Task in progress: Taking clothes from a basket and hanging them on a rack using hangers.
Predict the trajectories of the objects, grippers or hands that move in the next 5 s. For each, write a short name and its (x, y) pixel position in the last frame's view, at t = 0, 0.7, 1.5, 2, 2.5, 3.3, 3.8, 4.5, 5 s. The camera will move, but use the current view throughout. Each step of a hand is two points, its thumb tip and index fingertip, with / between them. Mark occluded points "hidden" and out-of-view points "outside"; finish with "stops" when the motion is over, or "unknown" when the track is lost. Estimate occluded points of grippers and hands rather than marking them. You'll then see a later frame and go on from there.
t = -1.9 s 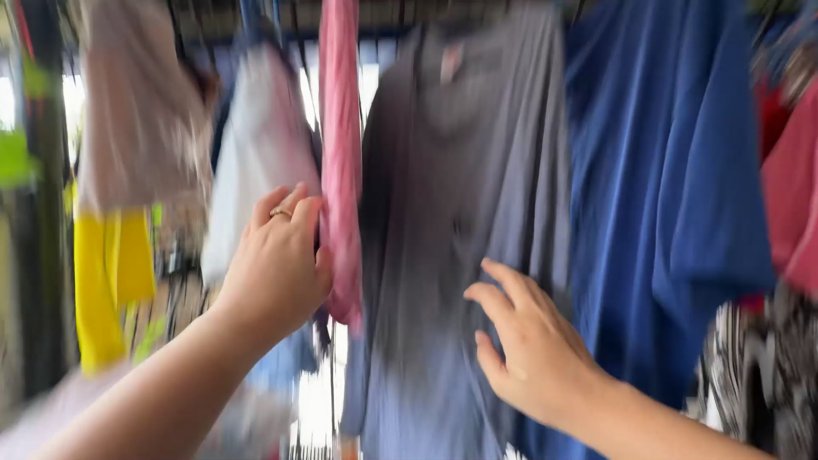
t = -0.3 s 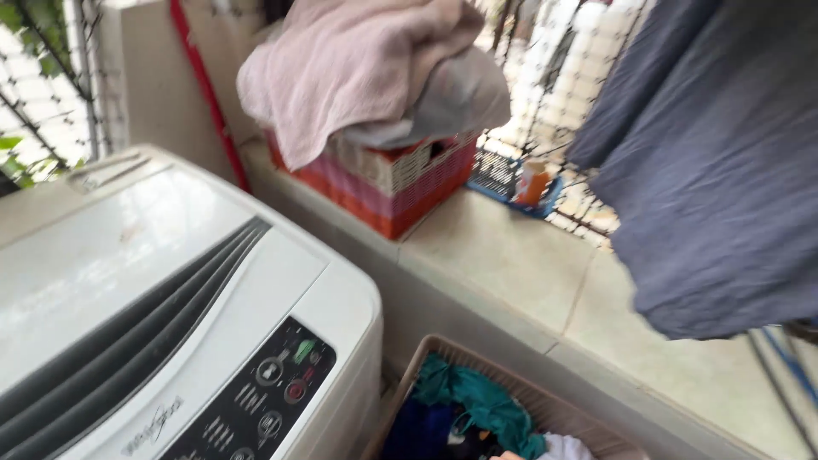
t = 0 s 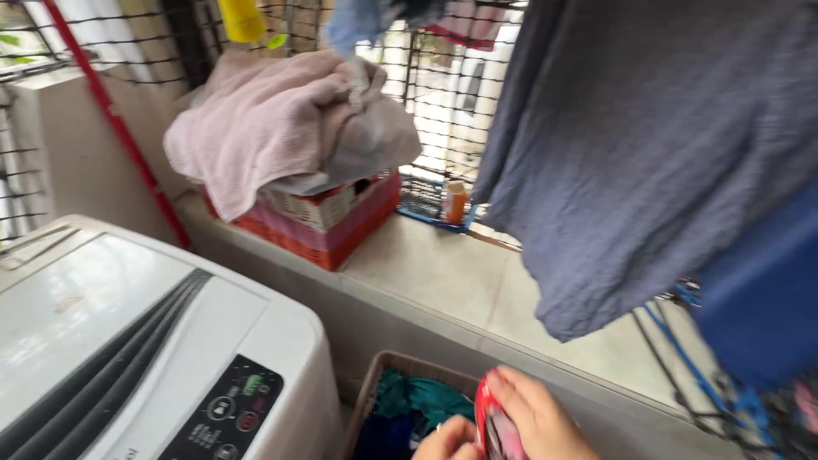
pink and red panda-print shirt: (498, 428) outside outside outside (493, 431) (499, 451) (516, 437) outside outside
left hand: (476, 453)/(473, 447) (453, 403)/(429, 392) (434, 381)/(444, 384) outside/(457, 402) (409, 390)/(440, 393) (479, 444)/(469, 402) (449, 416)/(458, 411) (476, 451)/(474, 416) (402, 390)/(430, 386)
right hand: (503, 386)/(495, 372) (551, 428)/(543, 415) (527, 443)/(536, 391) (475, 416)/(459, 415) (588, 319)/(562, 318) (516, 355)/(489, 363) (579, 328)/(535, 327) (500, 431)/(474, 430) (547, 387)/(509, 389)

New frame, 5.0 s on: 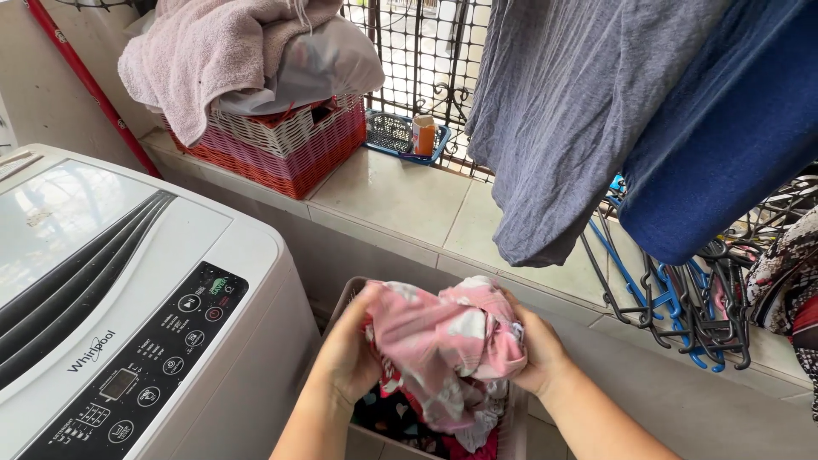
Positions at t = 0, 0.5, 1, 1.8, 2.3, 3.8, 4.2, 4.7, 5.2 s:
pink and red panda-print shirt: (445, 348) (421, 355) (441, 359) (438, 369) (433, 356) (466, 376) (459, 374) (436, 354) (437, 356)
left hand: (364, 288)/(392, 287) (351, 279)/(381, 280) (400, 335)/(374, 341) (395, 297)/(397, 302) (370, 288)/(386, 292) (422, 332)/(436, 326) (470, 323)/(466, 342) (440, 277)/(446, 309) (436, 282)/(465, 299)
right hand: (503, 291)/(470, 294) (477, 353)/(466, 368) (506, 319)/(476, 304) (492, 323)/(445, 320) (476, 334)/(446, 300) (482, 295)/(465, 306) (497, 307)/(508, 277) (458, 377)/(449, 354) (457, 354)/(442, 345)

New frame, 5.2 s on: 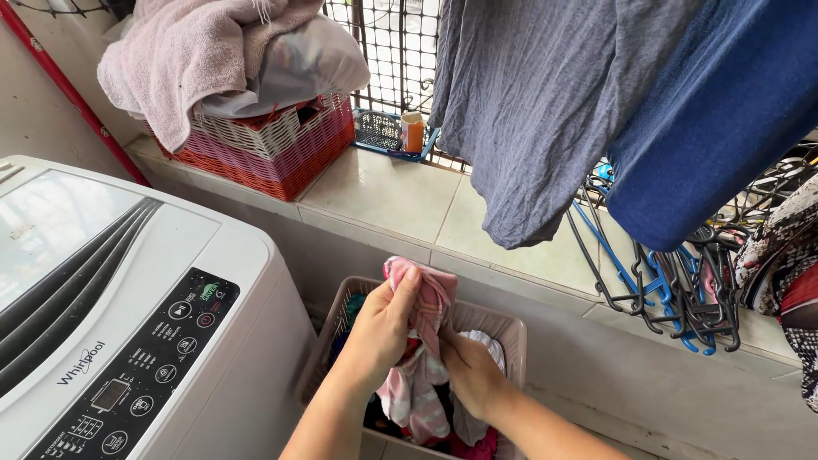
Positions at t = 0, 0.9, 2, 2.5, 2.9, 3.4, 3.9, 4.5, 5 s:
pink and red panda-print shirt: (419, 345) (414, 363) (405, 361) (361, 352) (351, 334) (340, 347) (343, 338) (313, 328) (326, 235)
black plastic hanger: hidden (605, 268) (586, 263) (591, 266) (597, 282) (462, 333) (379, 260) (415, 124) (260, 41)
left hand: (414, 272)/(444, 287) (422, 290)/(427, 307) (364, 294)/(367, 257) (321, 296)/(317, 292) (294, 297)/(328, 225) (296, 302)/(319, 228) (328, 273)/(364, 216) (371, 131)/(371, 134) (210, 79)/(225, 67)
right hand: (440, 342)/(426, 334) (532, 324)/(543, 318) (599, 266)/(621, 247) (613, 261)/(625, 256) (633, 262)/(628, 259) (552, 371)/(544, 344) (481, 280)/(474, 265) (405, 355)/(391, 321) (504, 153)/(524, 134)

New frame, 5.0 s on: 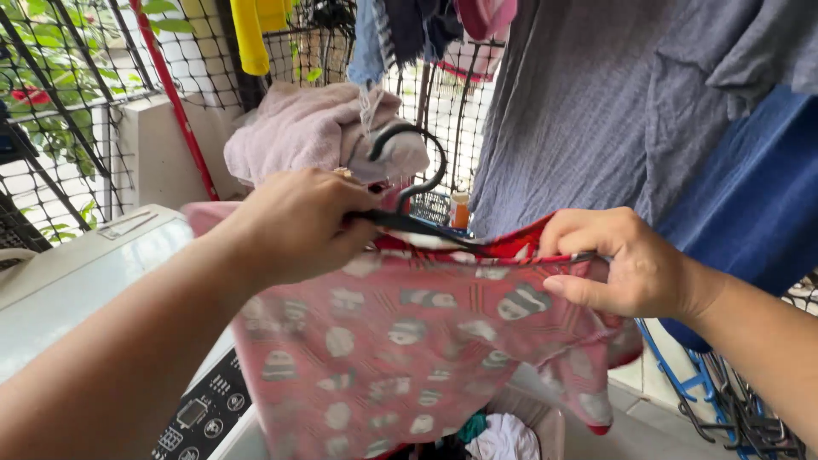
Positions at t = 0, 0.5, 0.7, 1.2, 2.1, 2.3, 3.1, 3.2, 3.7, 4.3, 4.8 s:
pink and red panda-print shirt: (415, 339) (482, 220) (491, 156) (546, 53) outside outside outside outside outside outside outside
black plastic hanger: (412, 224) (497, 26) outside outside outside outside outside outside outside outside outside
denim shorts with white lining: (396, 38) (396, 38) (396, 38) (396, 38) outside outside outside stops
left hand: (366, 229)/(373, 220) (433, 58)/(410, 71) outside outside outside outside outside outside outside outside outside
right hand: (555, 295)/(572, 282) (566, 62)/(588, 60) outside outside outside outside outside outside outside outside outside

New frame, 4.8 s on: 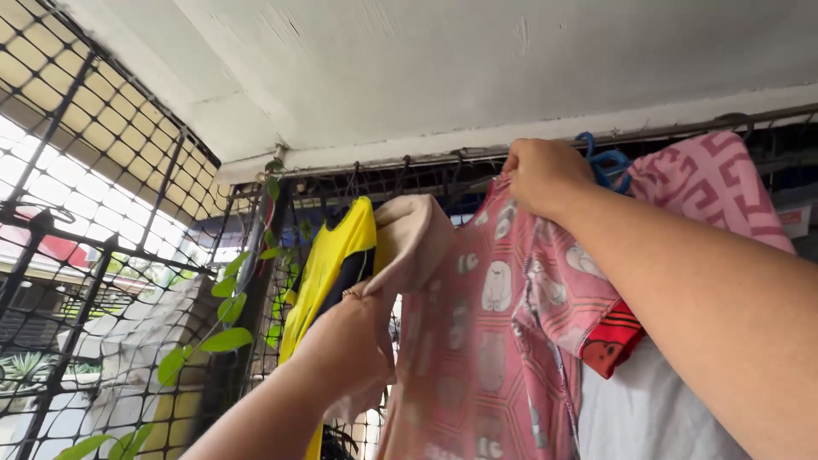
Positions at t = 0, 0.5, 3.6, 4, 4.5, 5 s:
pink and red panda-print shirt: (492, 326) (480, 345) outside stops
beige garment on hanger: (403, 262) (425, 287) hidden hidden hidden hidden
left hand: (380, 354)/(377, 307) (396, 356)/(389, 320) unknown
right hand: (516, 181)/(514, 172) (517, 211)/(510, 183) unknown

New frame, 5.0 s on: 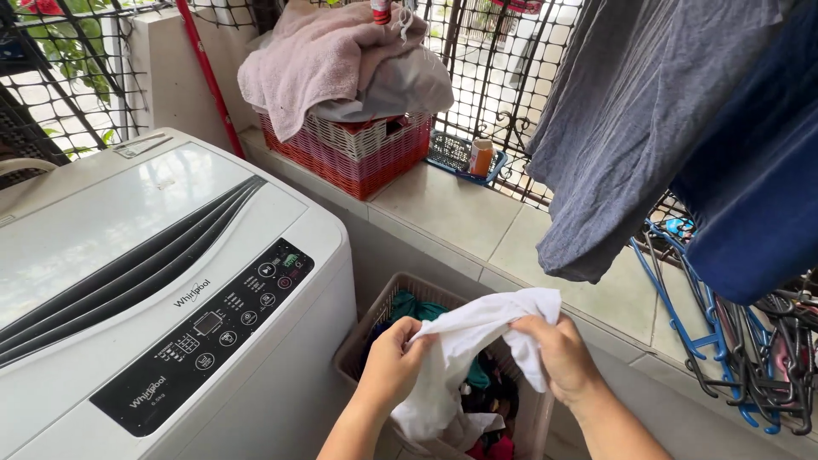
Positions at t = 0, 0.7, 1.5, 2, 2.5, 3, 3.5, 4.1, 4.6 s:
white garment: (460, 351) (445, 357) (488, 370) (493, 376) (496, 358) (453, 377) (446, 364) (457, 356) (461, 384)
blue plastic hanger: (688, 326) (688, 326) (688, 326) (688, 326) (688, 326) (658, 310) (664, 308) (664, 311) (616, 297)
left hand: (435, 339)/(428, 339) (420, 291)/(439, 302) (476, 326)/(469, 341) (452, 341)/(425, 353) (413, 295)/(438, 278) (423, 334)/(437, 297) (408, 334)/(432, 294) (419, 344)/(437, 296) (423, 319)/(436, 286)
right hand: (522, 321)/(509, 318) (470, 364)/(459, 358) (514, 360)/(547, 316) (530, 317)/(539, 323) (578, 358)/(585, 378) (675, 325)/(696, 301) (697, 328)/(712, 324) (701, 344)/(725, 342) (611, 325)/(615, 325)

